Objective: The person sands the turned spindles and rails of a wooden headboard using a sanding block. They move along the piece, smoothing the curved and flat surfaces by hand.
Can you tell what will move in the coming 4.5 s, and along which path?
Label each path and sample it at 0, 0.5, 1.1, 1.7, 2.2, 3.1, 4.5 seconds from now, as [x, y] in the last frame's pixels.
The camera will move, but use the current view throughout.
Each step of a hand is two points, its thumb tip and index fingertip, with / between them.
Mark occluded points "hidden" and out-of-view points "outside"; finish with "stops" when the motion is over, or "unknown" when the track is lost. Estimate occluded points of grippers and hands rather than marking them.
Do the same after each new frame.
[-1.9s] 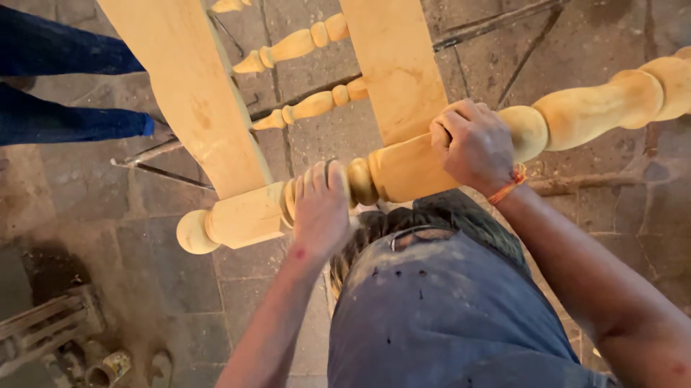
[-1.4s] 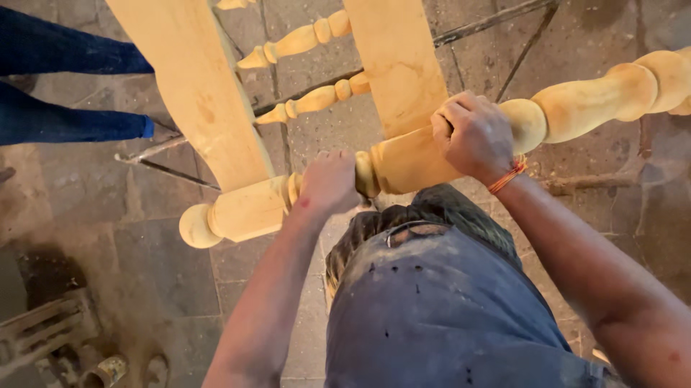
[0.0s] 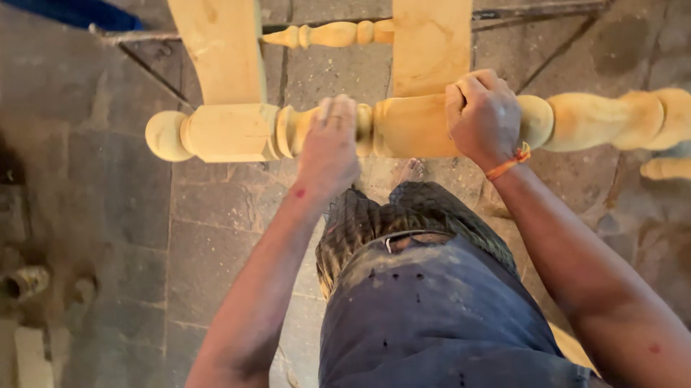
dark grey sanding pad: hidden [385, 134] [407, 157] [384, 181] [402, 141] [412, 118] [431, 151]
left hand: [344, 143]/[348, 98] [371, 175]/[379, 135] [329, 161]/[313, 109] [294, 128]/[279, 97] [301, 154]/[290, 105] [316, 101]/[315, 33] [312, 80]/[310, 55]
right hand: [451, 87]/[456, 90] [463, 136]/[471, 124] [399, 160]/[408, 157] [388, 179]/[396, 181] [399, 149]/[406, 149] [406, 124]/[417, 136] [437, 150]/[447, 152]

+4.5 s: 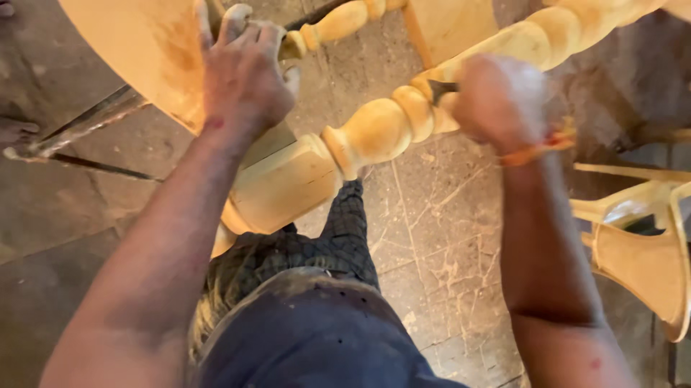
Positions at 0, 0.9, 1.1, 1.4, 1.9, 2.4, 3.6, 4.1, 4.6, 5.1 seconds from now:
dark grey sanding pad: [444, 91] [470, 116] [451, 98] [456, 164] [443, 147] [428, 115] [400, 102] [404, 107] [608, 29] outside
left hand: [287, 66]/[273, 36] [294, 49]/[276, 9] [295, 51]/[280, 14] [310, 55]/[298, 21] [301, 52]/[290, 26] [281, 54]/[265, 15] [280, 40]/[263, 10] [314, 47]/outside outside unknown
right hand: [452, 87]/[461, 84] [466, 108]/[474, 120] [451, 114]/[459, 120] [451, 156]/[458, 161] [430, 152]/[434, 144] [431, 133]/[435, 119] [418, 119]/[417, 101] [408, 107]/[407, 95] [638, 3]/outside outside

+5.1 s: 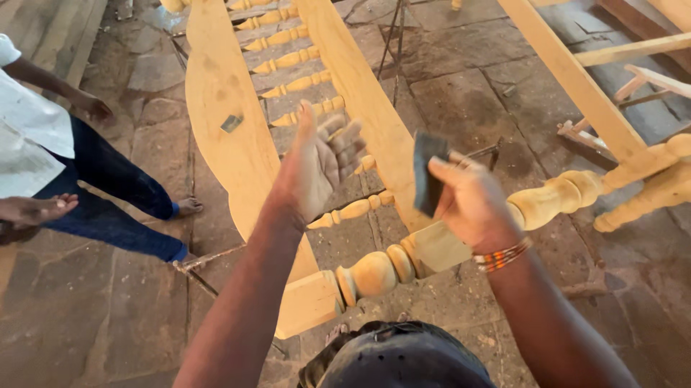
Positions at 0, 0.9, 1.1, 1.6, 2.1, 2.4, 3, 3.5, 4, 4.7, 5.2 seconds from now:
dark grey sanding pad: [430, 172] [410, 218] [418, 229] [420, 240] [422, 235] [419, 233] [402, 236] [401, 249] [427, 176] [387, 250] [385, 253]
left hand: [300, 110]/[347, 120] [357, 177]/[377, 187] [363, 196]/[385, 205] [358, 241]/[371, 241] [351, 241]/[367, 243] [340, 242]/[360, 241] [278, 256]/[317, 241] [308, 274]/[343, 263] [198, 274]/[278, 208] [293, 272]/[325, 259] [285, 273]/[321, 257]
right hand: [432, 160]/[421, 152] [411, 204]/[405, 206] [420, 223]/[415, 225] [417, 228]/[411, 226] [427, 209]/[424, 206] [418, 215]/[414, 213] [399, 223]/[394, 221] [388, 215]/[381, 214] [426, 188]/[400, 181] [388, 233]/[383, 234] [386, 229]/[382, 229]

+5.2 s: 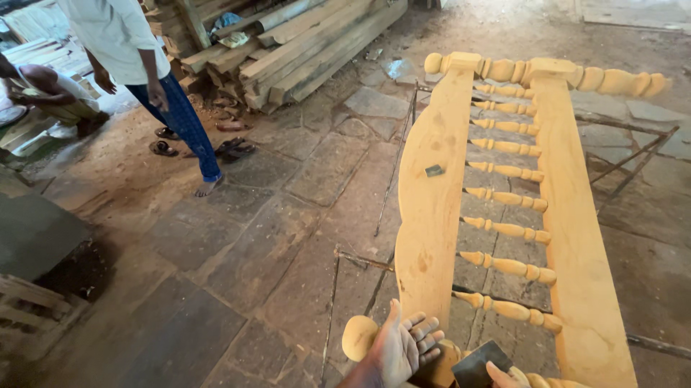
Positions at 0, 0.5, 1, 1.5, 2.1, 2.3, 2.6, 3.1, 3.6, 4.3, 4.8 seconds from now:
dark grey sanding pad: [482, 366] [475, 371] [490, 364] [494, 360] [478, 350] [456, 323] [465, 357] [457, 345] [453, 344] [462, 354] [453, 345]
left hand: [391, 302]/[425, 316] [415, 311]/[426, 317] [444, 361]/[447, 335] [432, 374]/[440, 318] [428, 374]/[440, 320] [424, 376]/[439, 319] [424, 374]/[438, 317] [420, 370]/[437, 317] [415, 373]/[437, 323] [409, 364]/[432, 317] [415, 363]/[425, 312]
right hand: [501, 348]/[495, 343] [495, 347]/[489, 343] [505, 364]/[495, 356] [493, 353]/[499, 351] [470, 345]/[479, 351] [457, 327]/[462, 328] [459, 344]/[466, 346] [453, 344]/[465, 349] [451, 344]/[462, 351] [453, 347]/[469, 355] [446, 334]/[459, 345]

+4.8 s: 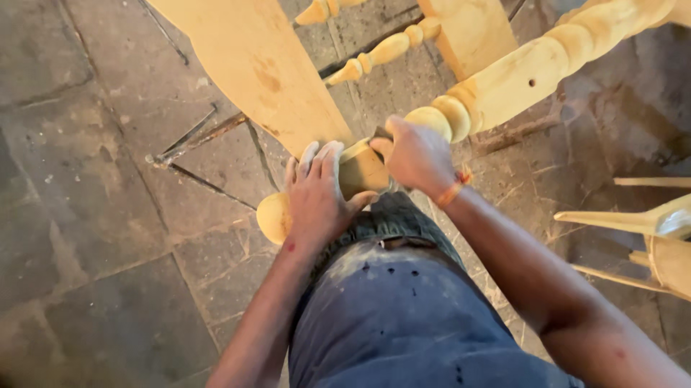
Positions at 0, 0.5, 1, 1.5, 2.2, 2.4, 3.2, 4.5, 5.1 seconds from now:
dark grey sanding pad: [381, 140] [387, 131] [375, 119] [387, 131] [394, 125] [433, 182] [433, 116] [497, 157] [490, 160]
left hand: [370, 198]/[335, 145] [372, 197]/[340, 148] [370, 196]/[341, 146] [371, 194]/[341, 145] [375, 192]/[349, 144] [379, 189]/[351, 142] [383, 181]/[357, 131] [449, 119]/[451, 77] [446, 117]/[447, 79]
right hand: [368, 139]/[385, 134] [372, 138]/[388, 133] [370, 123]/[387, 119] [382, 134]/[398, 135] [391, 135]/[409, 141] [423, 176]/[431, 174] [440, 132]/[446, 128] [497, 165]/[507, 165] [488, 163]/[498, 169]

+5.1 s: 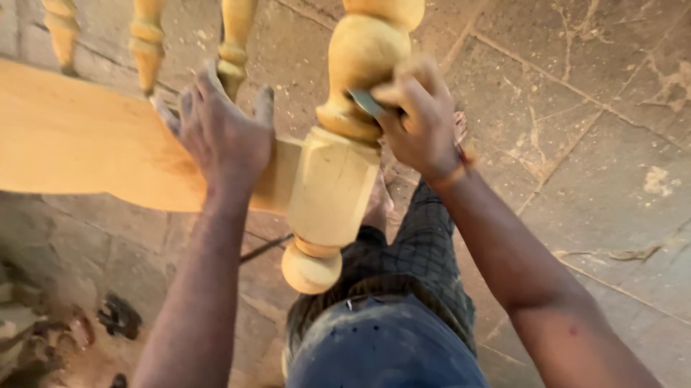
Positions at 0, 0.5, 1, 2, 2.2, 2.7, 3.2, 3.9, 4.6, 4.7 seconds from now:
dark grey sanding pad: [366, 102] [374, 111] [412, 118] [391, 97] [347, 132] [239, 218] [213, 299] [211, 286] [189, 229] [175, 238]
left hand: [270, 99]/[214, 70] [270, 100]/[215, 67] [272, 103]/[216, 77] [263, 91]/[209, 70] [256, 87]/[206, 64] [188, 140]/[143, 136] [231, 271]/[236, 267] [216, 275]/[220, 264] [210, 269]/[221, 266] [210, 268]/[221, 267]
right hand: [367, 107]/[388, 104] [374, 105]/[405, 106] [405, 109]/[420, 106] [390, 101]/[393, 101] [315, 98]/[319, 89] [258, 208]/[255, 199] [206, 285]/[197, 288] [208, 279]/[199, 280] [190, 235]/[194, 227] [182, 246]/[186, 240]

